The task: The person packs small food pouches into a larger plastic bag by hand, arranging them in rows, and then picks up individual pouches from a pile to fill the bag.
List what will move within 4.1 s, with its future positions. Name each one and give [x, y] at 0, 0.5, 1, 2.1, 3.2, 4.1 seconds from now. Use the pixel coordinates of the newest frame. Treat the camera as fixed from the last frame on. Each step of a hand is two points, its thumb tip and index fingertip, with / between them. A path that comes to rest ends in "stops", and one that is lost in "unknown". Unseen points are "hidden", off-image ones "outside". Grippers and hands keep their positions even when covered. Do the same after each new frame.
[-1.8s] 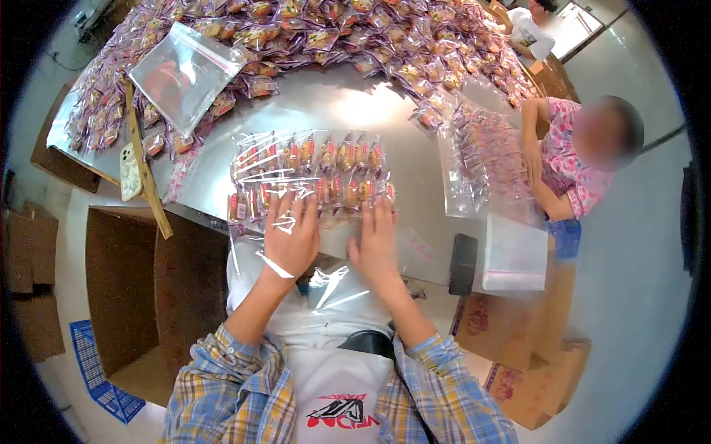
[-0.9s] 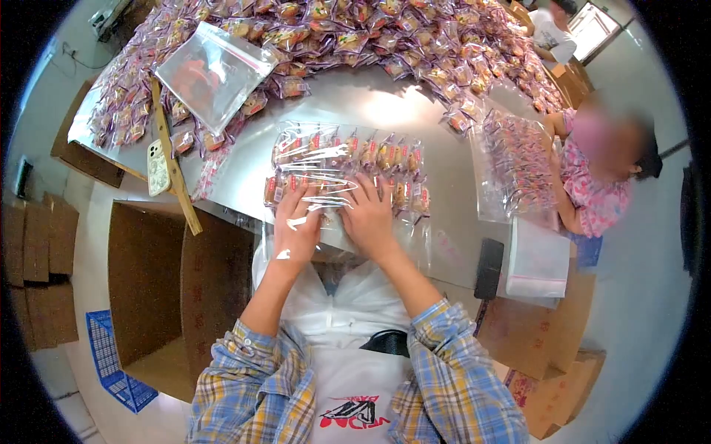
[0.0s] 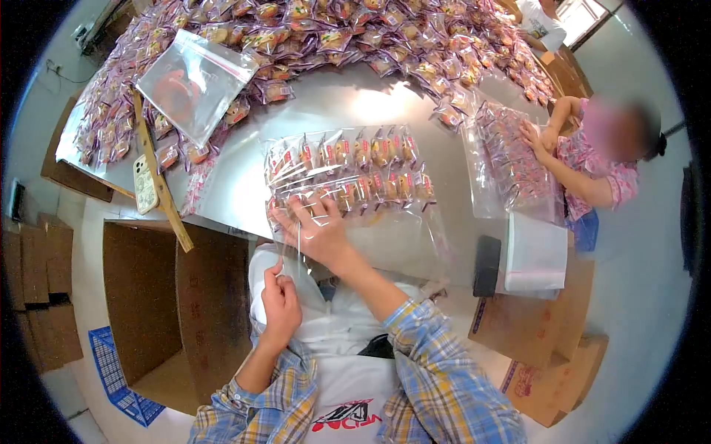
large clear plastic bag with rows of pouches: [351, 194] [348, 194] [349, 191] [349, 195] [348, 180] [334, 173]
left hand: [286, 278]/[282, 263] [284, 280]/[280, 265] [237, 260]/[230, 244] [283, 236]/[261, 208] [288, 276]/[272, 253] [260, 159]/[259, 156]
right hand: [284, 227]/[275, 208] [281, 224]/[276, 196] [284, 222]/[273, 198] [350, 254]/[360, 229] [338, 240]/[341, 214] [366, 75]/[400, 35]

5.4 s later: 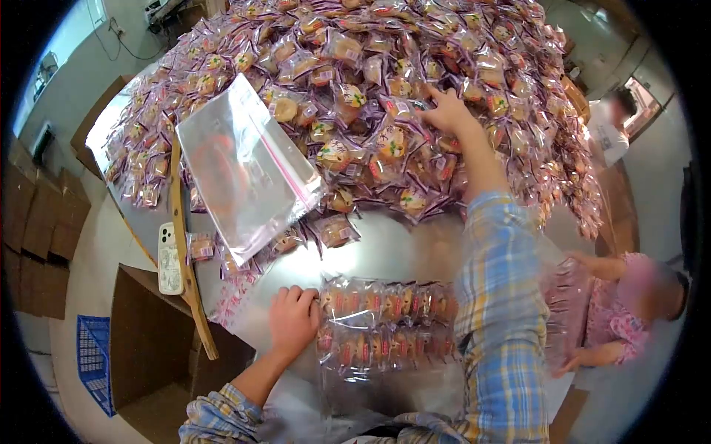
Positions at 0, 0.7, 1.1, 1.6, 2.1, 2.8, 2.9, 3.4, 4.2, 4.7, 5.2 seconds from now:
right hand: [414, 113]/[426, 83] [375, 138]/[414, 87] [347, 191]/[371, 124] [345, 203]/[357, 150] [398, 185]/[445, 150] [388, 244]/[399, 168] [388, 247]/[396, 170] [388, 231]/[398, 162] [396, 204]/[385, 159] [410, 195]/[393, 155] [369, 229]/[373, 156]

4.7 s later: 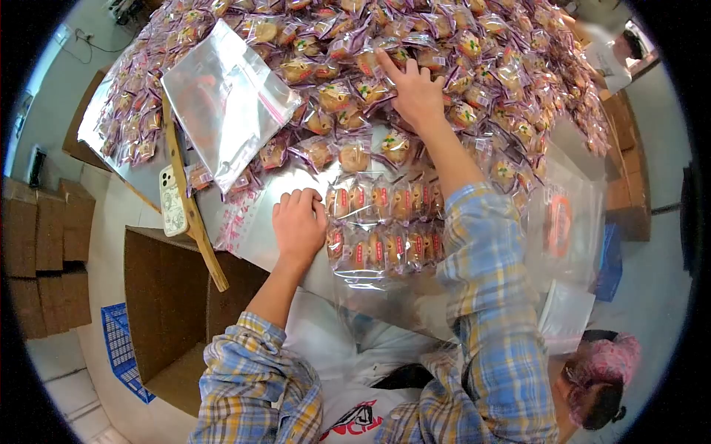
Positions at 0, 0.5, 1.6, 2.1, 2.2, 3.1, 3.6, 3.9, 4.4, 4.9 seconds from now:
large clear plastic bag with rows of pouches: [391, 249] [391, 249] [391, 249] [391, 249] [391, 249] [391, 249] [391, 249] [391, 249] [415, 262] [411, 261]
purple-edged cake pouch: hidden hidden hidden hidden hidden [444, 77] [492, 365] [484, 390] [415, 369] [432, 312]
purple-edged cake pouch: hidden hidden hidden hidden hidden [431, 64] [499, 370] [495, 393] [415, 371] [437, 310]
purple-edged cake pouch: hidden hidden hidden hidden hidden [445, 60] [515, 342] [508, 369] [424, 357] [456, 301]
left hand: [316, 202]/[315, 201] [316, 204]/[315, 201] [315, 204]/[314, 203] [315, 202]/[314, 201] [314, 203]/[314, 202] [315, 203]/[313, 201] [314, 216]/[309, 205] [404, 353]/[415, 345] [363, 341]/[375, 339] [371, 354]/[348, 327]
right hand: [403, 90]/[378, 51] [365, 127]/[358, 54] [348, 138]/[355, 77] [370, 133]/[361, 73] [372, 126]/[359, 73] [426, 107]/[446, 37] [505, 377]/[508, 329] [489, 406]/[492, 352] [410, 379]/[419, 336] [432, 320]/[445, 282]

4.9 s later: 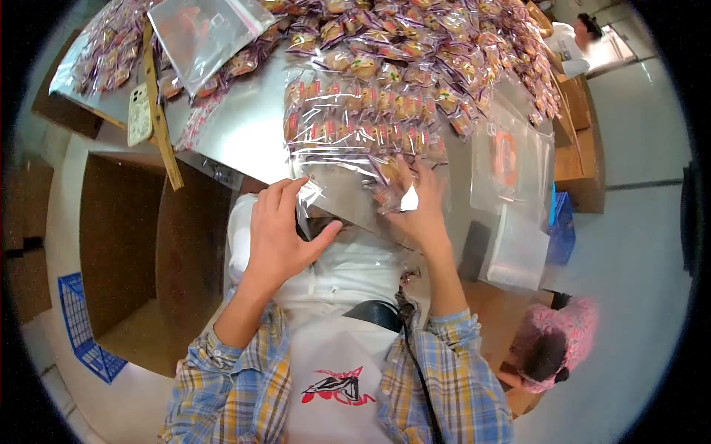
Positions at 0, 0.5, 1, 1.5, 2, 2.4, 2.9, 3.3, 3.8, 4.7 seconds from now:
purple-edged cake pouch: [387, 200] [366, 208] [339, 201] [308, 192] [304, 193] [292, 193] [291, 193] [291, 196] [290, 185] [289, 185]
purple-edged cake pouch: [391, 175] [376, 177] [376, 177] [376, 177] [376, 177] [376, 177] [384, 182] [330, 201] [316, 184] [315, 185]
purple-edged cake pouch: [409, 180] [413, 190] [413, 190] [413, 190] [413, 190] [413, 190] [413, 190] [413, 190] [413, 190] [344, 190]
left hand: [329, 220]/[304, 179] [306, 227]/[293, 193] [296, 213]/[291, 195] [297, 211]/[287, 198] [307, 224]/[293, 204] [301, 213]/[274, 177] [305, 207]/[276, 180] [309, 211]/[280, 180] [328, 202]/[278, 168] [325, 204]/[278, 174]
right hand: [387, 213]/[396, 163] [375, 215]/[382, 198] [348, 202]/[355, 180] [317, 219]/[317, 179] [306, 215]/[308, 180] [336, 214]/[328, 190] [368, 187]/[390, 166] [328, 222]/[333, 199] [354, 214]/[360, 188] [345, 200]/[370, 177]

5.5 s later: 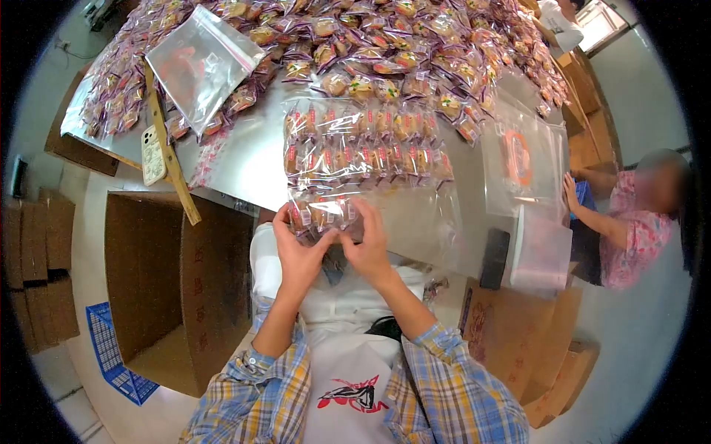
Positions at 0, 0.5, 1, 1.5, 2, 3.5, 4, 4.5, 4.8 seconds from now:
bunch of purple-edged cake pouches: hidden hidden hidden hidden hidden [434, 36] [454, 38] [429, 36] [436, 24]
left hand: [335, 232]/[290, 205] [295, 243]/[268, 214] [262, 146]/[257, 154] [264, 150]/[258, 157] stops
right hand: [346, 230]/[355, 199] [346, 230]/[361, 200] [441, 120]/[466, 101] [320, 86]/[369, 47] [315, 75]/[365, 39] [418, 44]/[441, 27] [439, 44]/[461, 33] [414, 46]/[429, 32] [420, 31]/[434, 22]

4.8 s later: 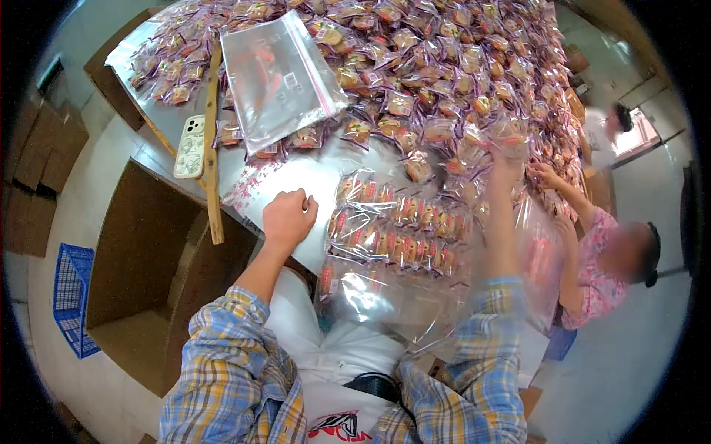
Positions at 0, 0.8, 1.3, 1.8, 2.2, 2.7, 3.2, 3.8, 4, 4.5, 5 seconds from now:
bunch of purple-edged cake pouches: [508, 139] [531, 322] [518, 412] [501, 356] [505, 308] [506, 315] [529, 350] [522, 360] [518, 358] [509, 361] [498, 334]
purple-edged cake pouch: hidden [451, 306] [464, 396] [458, 342] [465, 298] [471, 303] [447, 387] [435, 386] [432, 383] hidden hidden
purple-edged cake pouch: hidden [494, 306] [494, 383] [490, 328] [492, 274] [494, 276] [518, 328] [509, 339] [504, 336] [485, 346] [447, 335]
left hand: [311, 199]/[301, 208] [447, 350]/[479, 290] [454, 409]/[479, 386] [460, 345]/[463, 323] [480, 309]/[470, 287] [472, 317]/[470, 285] [444, 399]/[447, 386] [431, 397]/[430, 384] [430, 394]/[425, 387] [446, 400]/[449, 383] [441, 346]/[443, 324]
right hand: [493, 142]/[506, 136] [521, 325]/[521, 311] [507, 409]/[507, 400] [493, 349]/[513, 341] [502, 297]/[519, 284] [507, 308]/[514, 295] [527, 347]/[539, 337] [521, 355]/[535, 344] [517, 352]/[531, 340] [501, 358]/[520, 340] [491, 330]/[502, 310]

